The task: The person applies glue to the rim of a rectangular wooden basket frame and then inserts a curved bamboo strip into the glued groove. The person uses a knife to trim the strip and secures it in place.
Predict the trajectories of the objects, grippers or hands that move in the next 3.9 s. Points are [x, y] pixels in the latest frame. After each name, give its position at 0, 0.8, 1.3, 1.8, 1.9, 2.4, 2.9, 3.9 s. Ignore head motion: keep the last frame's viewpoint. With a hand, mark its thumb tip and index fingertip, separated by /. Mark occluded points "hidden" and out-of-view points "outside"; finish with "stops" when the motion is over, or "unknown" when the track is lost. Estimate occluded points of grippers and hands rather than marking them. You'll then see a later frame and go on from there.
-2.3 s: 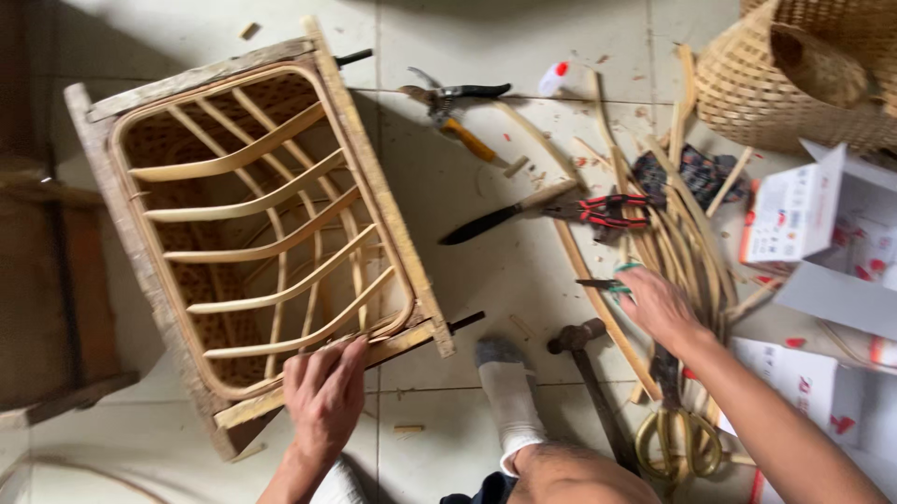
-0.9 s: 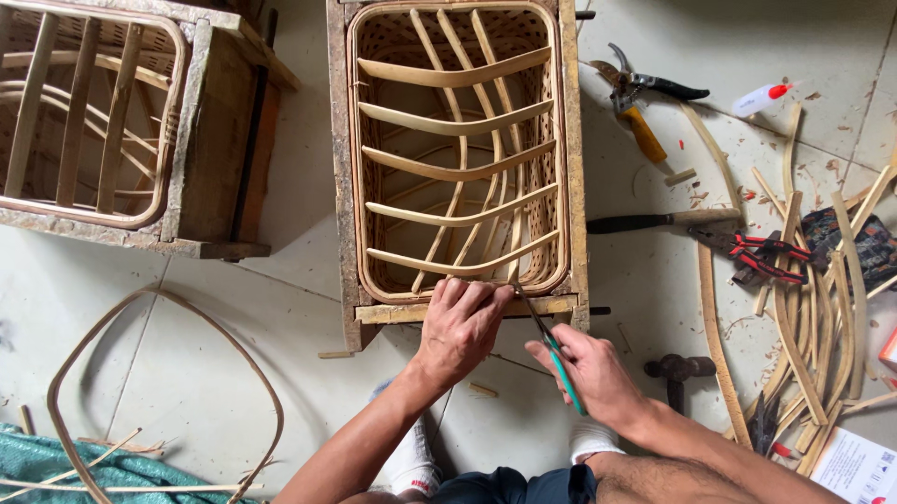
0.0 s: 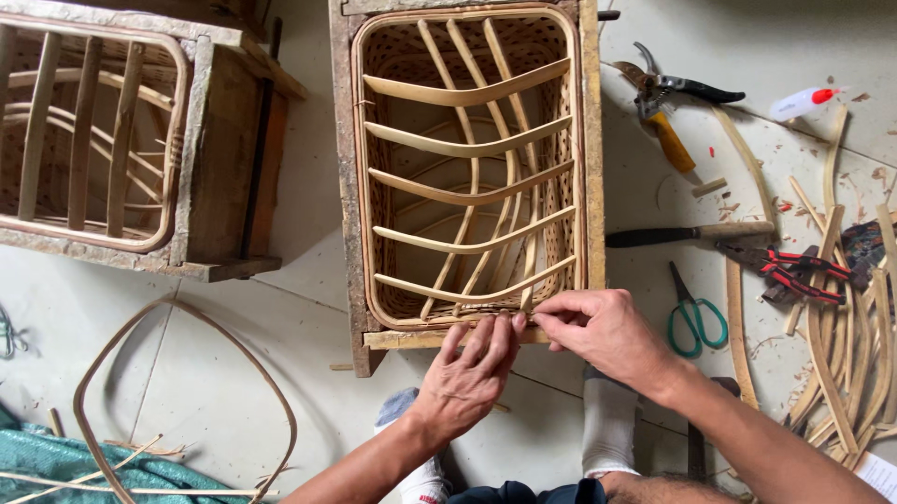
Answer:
left hand: [499, 365]/[515, 319] [481, 381]/[506, 339] [486, 376]/[510, 330] [497, 371]/[513, 319] [498, 370]/[514, 319] [498, 379]/[476, 374] [505, 317]/[491, 316] [496, 313]/[494, 315]

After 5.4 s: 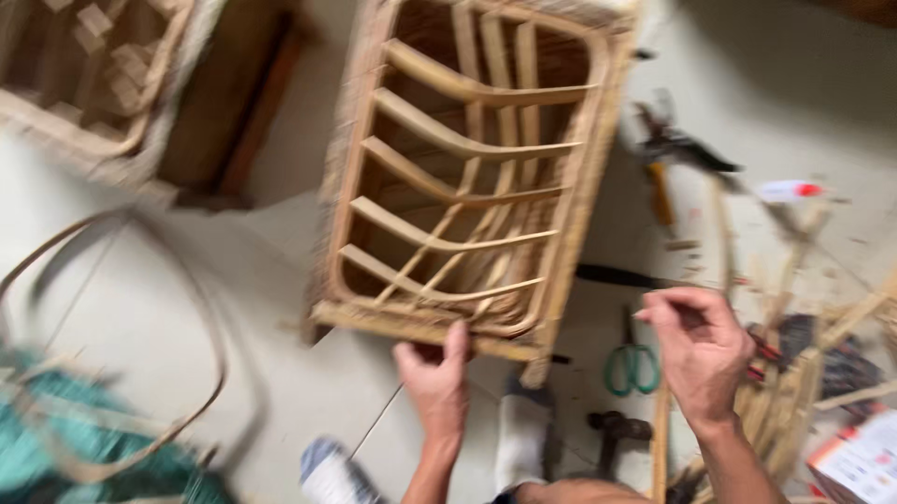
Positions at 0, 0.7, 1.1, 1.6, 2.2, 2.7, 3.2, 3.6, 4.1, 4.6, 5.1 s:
white glue bottle with red cap: [788, 190] [799, 222] [566, 383] [540, 378] [531, 373] [528, 365] [673, 223] [613, 226] stops
left hand: [455, 330]/[438, 335] [458, 342]/[447, 361] [464, 336]/[446, 357] [463, 335]/[447, 353] [460, 338]/[453, 340] [457, 338]/[460, 340] [465, 337]/[468, 337] [467, 335]/[469, 335] [466, 333]/[464, 335] [469, 331]/[460, 330] [464, 333]/[466, 335]
right hand: [655, 302]/[659, 298] [786, 221]/[789, 218] [568, 400]/[575, 353] [555, 391]/[550, 346] [549, 386]/[542, 342] [548, 380]/[543, 337] [654, 235]/[675, 222] [616, 325]/[617, 316] [495, 340]/[494, 339] [492, 330]/[500, 338] [492, 333]/[500, 345]

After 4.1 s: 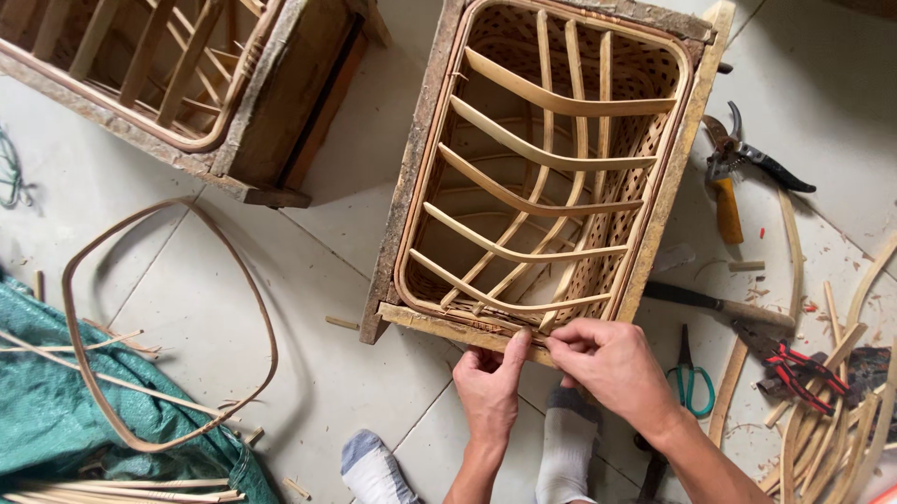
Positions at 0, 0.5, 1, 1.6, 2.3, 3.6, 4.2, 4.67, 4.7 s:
knife with dark blade and wooden handle: [716, 304] [716, 304] [716, 304] [716, 304] [716, 304] [618, 401] [609, 391] [592, 379] [591, 379]
left hand: [520, 337]/[515, 338] [525, 335]/[513, 332] [517, 336]/[516, 338] [508, 334]/[512, 340] [511, 379]/[500, 339] [498, 366]/[536, 334] [486, 352]/[470, 315] [479, 347]/[454, 320] [479, 347]/[454, 320]
right hand: [553, 346]/[549, 344] [546, 335]/[553, 344] [548, 339]/[553, 351] [549, 341]/[557, 353] [734, 405]/[736, 391] [610, 412]/[592, 395] [598, 400]/[582, 390] [581, 375]/[565, 366] [580, 374]/[564, 366]

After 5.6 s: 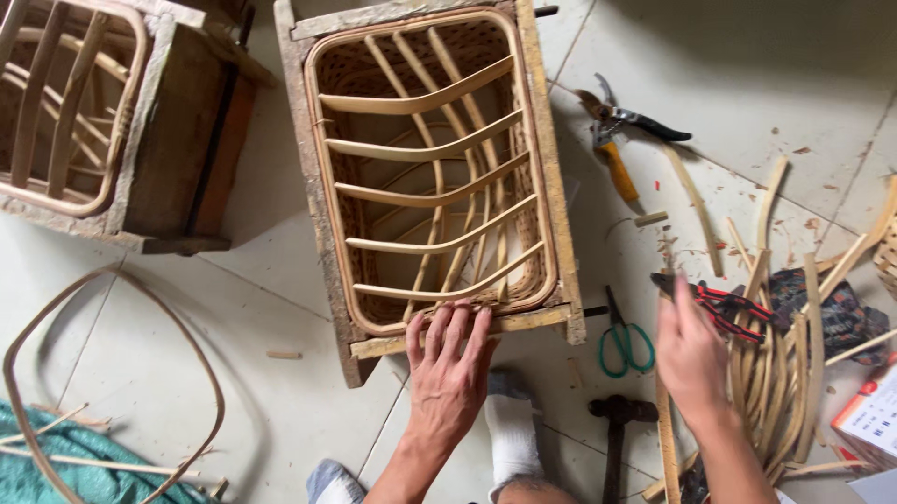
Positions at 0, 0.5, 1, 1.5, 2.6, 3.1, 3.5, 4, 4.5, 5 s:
white glue bottle with red cap: hidden hidden [594, 279] [464, 370] [431, 381] [384, 378] [412, 368] [568, 297] [578, 270] [579, 269]
knife with dark blade and wooden handle: [669, 287] [620, 263] [620, 263] [620, 263] [620, 263] [620, 263] [620, 263] [620, 263] [627, 267] [633, 270]
rounded rectangular bamboo hoop: [114, 388] [114, 388] [114, 388] [114, 388] [114, 388] [114, 388] [114, 388] [114, 388] [150, 383] [95, 375]
left hand: [489, 348]/[481, 311] [476, 342]/[473, 312] [452, 358]/[454, 365] [438, 348]/[450, 355] [421, 354]/[430, 364] [399, 355]/[407, 360] [396, 357]/[407, 360] [314, 374]/[286, 352] [225, 369]/[214, 362] [250, 352]/[249, 328]
right hand: [661, 310]/[678, 284] [609, 230]/[571, 194] [595, 297]/[598, 260] [517, 376]/[506, 331] [516, 375]/[504, 330] [479, 370]/[461, 329] [502, 367]/[486, 325] [605, 292]/[614, 278] [600, 273]/[606, 250] [626, 260]/[648, 250]

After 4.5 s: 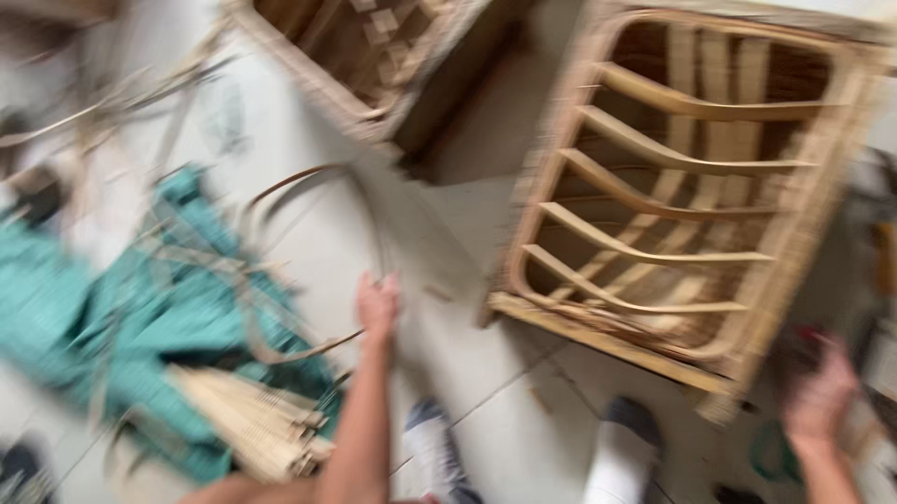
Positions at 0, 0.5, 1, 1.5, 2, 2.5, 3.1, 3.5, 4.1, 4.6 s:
knife with dark blade and wooden handle: [836, 364] [829, 369] [838, 500] [664, 466] [657, 476] [653, 489] [667, 498] [771, 432] [863, 430] [863, 430]
rounded rectangular bamboo hoop: [311, 263] [329, 241] [590, 211] [553, 273] [492, 233] [440, 239] [402, 238] [447, 170] [500, 207] [231, 297]
left hand: [372, 279]/[365, 269] [449, 276]/[461, 255] [568, 368]/[573, 342] [608, 419]/[608, 385] [579, 420]/[591, 381] [529, 446]/[553, 398] [518, 443]/[529, 409] [513, 374]/[542, 338] [506, 419]/[518, 376] [311, 342]/[302, 319]
right hand: [789, 355]/[813, 334] [830, 355]/[866, 357] [868, 446]/[816, 426] [667, 417]/[632, 364] [655, 437]/[622, 399] [656, 455]/[611, 419] [671, 465]/[632, 442] [781, 455]/[758, 434] [642, 437]/[632, 411] [576, 338]/[575, 322]

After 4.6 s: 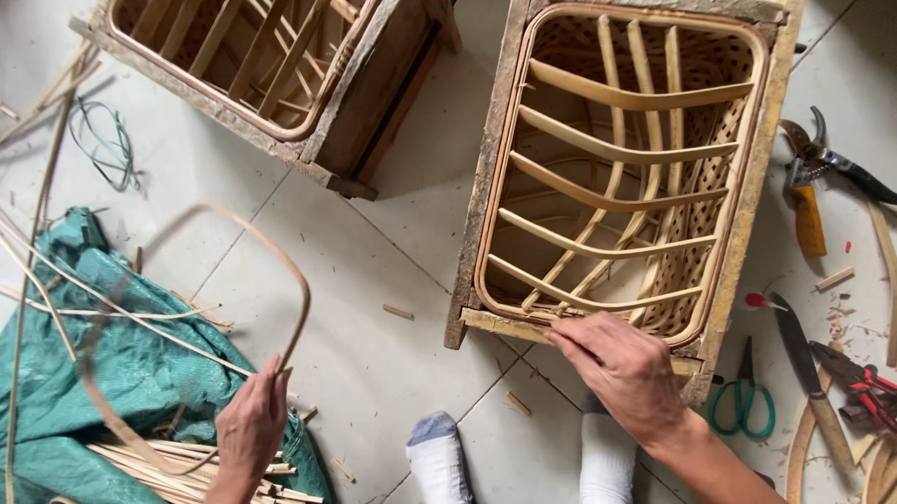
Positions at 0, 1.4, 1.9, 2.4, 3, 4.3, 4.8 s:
green-handled scissors: [743, 396] [743, 396] [743, 396] [743, 396] [743, 396] [632, 429] [602, 390]
rounded rectangular bamboo hoop: [193, 339] [252, 338] stops
left hand: [287, 375]/[275, 352] [540, 390]/[524, 364] [529, 384]/[530, 357] [524, 380]/[532, 357] [524, 377]/[533, 346] [549, 385]/[534, 365] [547, 384]/[534, 362]
right hand: [559, 343]/[557, 327] [543, 332]/[549, 330] [556, 338]/[555, 322] [575, 347]/[569, 324] [591, 352]/[577, 327] [610, 442]/[652, 419] [580, 392]/[626, 397]

